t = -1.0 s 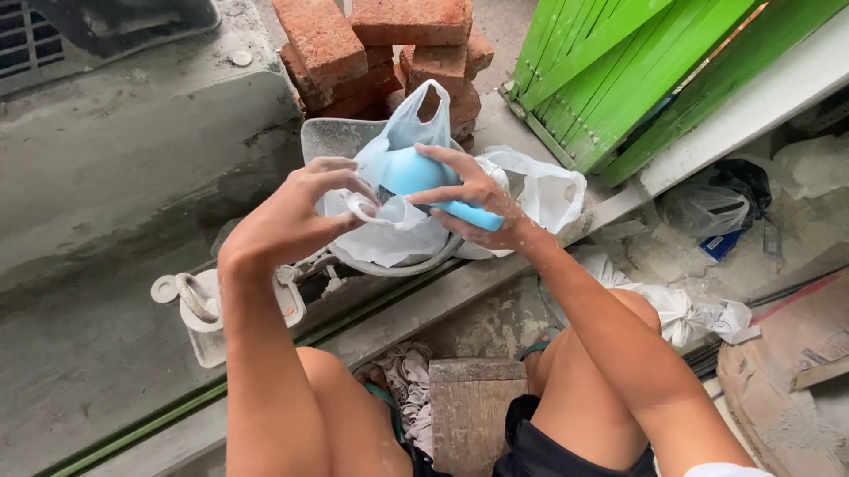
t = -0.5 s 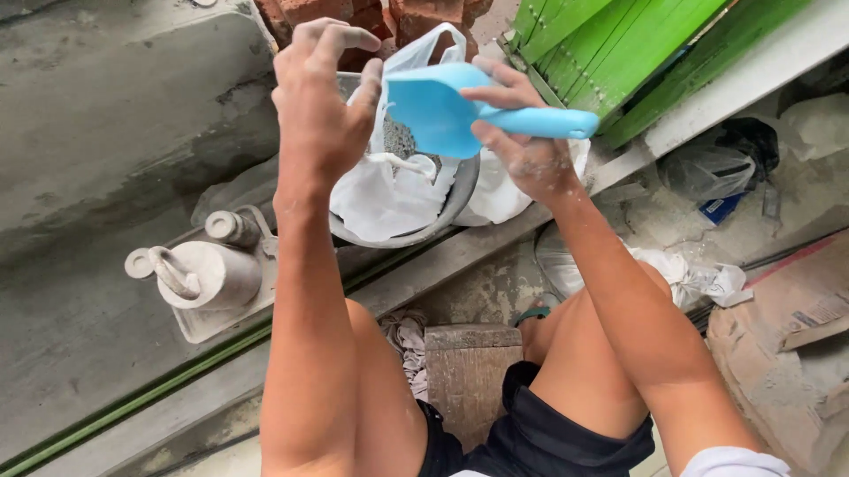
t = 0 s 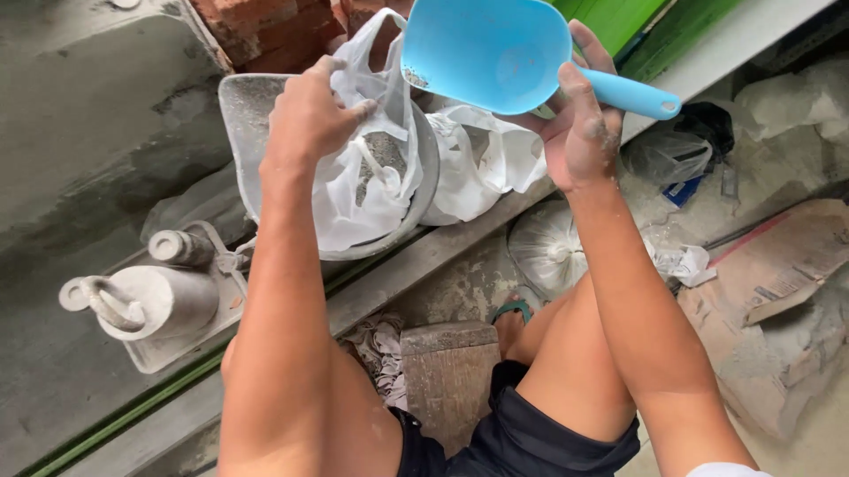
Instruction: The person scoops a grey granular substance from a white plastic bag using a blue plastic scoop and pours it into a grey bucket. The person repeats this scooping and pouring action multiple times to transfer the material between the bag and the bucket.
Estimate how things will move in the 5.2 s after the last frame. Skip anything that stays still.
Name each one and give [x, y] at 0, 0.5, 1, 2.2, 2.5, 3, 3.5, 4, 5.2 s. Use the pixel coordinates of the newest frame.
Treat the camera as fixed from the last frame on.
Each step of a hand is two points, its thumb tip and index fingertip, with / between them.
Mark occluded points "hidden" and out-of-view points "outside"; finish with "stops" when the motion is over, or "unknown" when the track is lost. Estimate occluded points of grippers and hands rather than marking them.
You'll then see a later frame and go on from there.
blue plastic scoop: [511, 60] [546, 69] [500, 59] [517, 142] [493, 138] [467, 150] [471, 155] [482, 156] [593, 93]
translucent white plastic bag: [361, 166] [355, 167] [349, 165] [346, 153] stops
left hand: [376, 105]/[346, 69] [387, 57]/[378, 76] [304, 8]/[310, 16] [439, 190]/[459, 147] [442, 193]/[446, 174] [461, 196]/[456, 192] [466, 197]/[459, 184] [458, 198]/[454, 194] [322, 156]/[300, 111]
right hand: [570, 75]/[579, 31] [605, 85]/[611, 45] [556, 71]/[560, 37] [519, 156]/[511, 129] [488, 161]/[479, 136] [460, 168]/[449, 152] [469, 176]/[462, 170] [487, 151]/[483, 147] [685, 115]/[640, 99]

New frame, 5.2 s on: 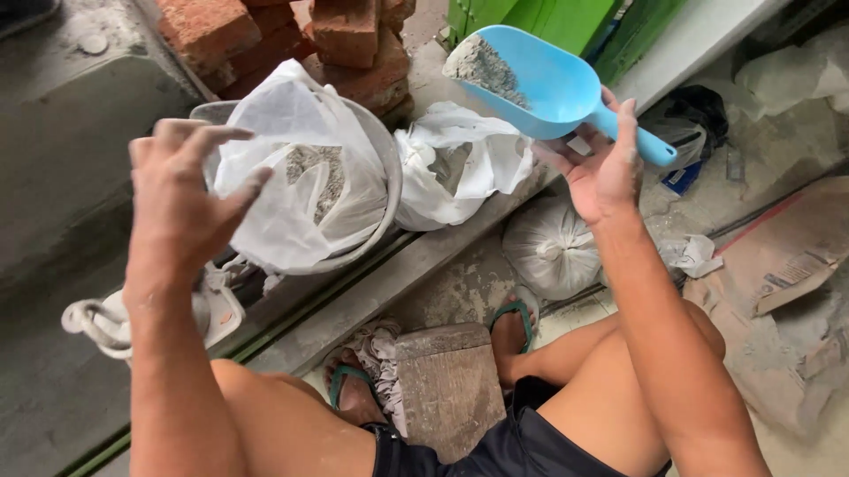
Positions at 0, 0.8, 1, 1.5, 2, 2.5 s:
blue plastic scoop: [547, 90] [396, 141] [395, 125] [436, 145] [367, 169] [317, 196]
translucent white plastic bag: [302, 172] [287, 219] [274, 218] [284, 202] [252, 188] [252, 198]
left hand: [272, 175]/[250, 134] [243, 208]/[236, 216] [230, 217]/[225, 249] [326, 249]/[278, 164] [296, 301]/[270, 265] [241, 254]/[247, 248]
right hand: [634, 106]/[598, 91] [476, 106]/[441, 87] [480, 93]/[444, 75] [530, 114]/[484, 99] [422, 139]/[400, 135] [346, 236]/[324, 215]

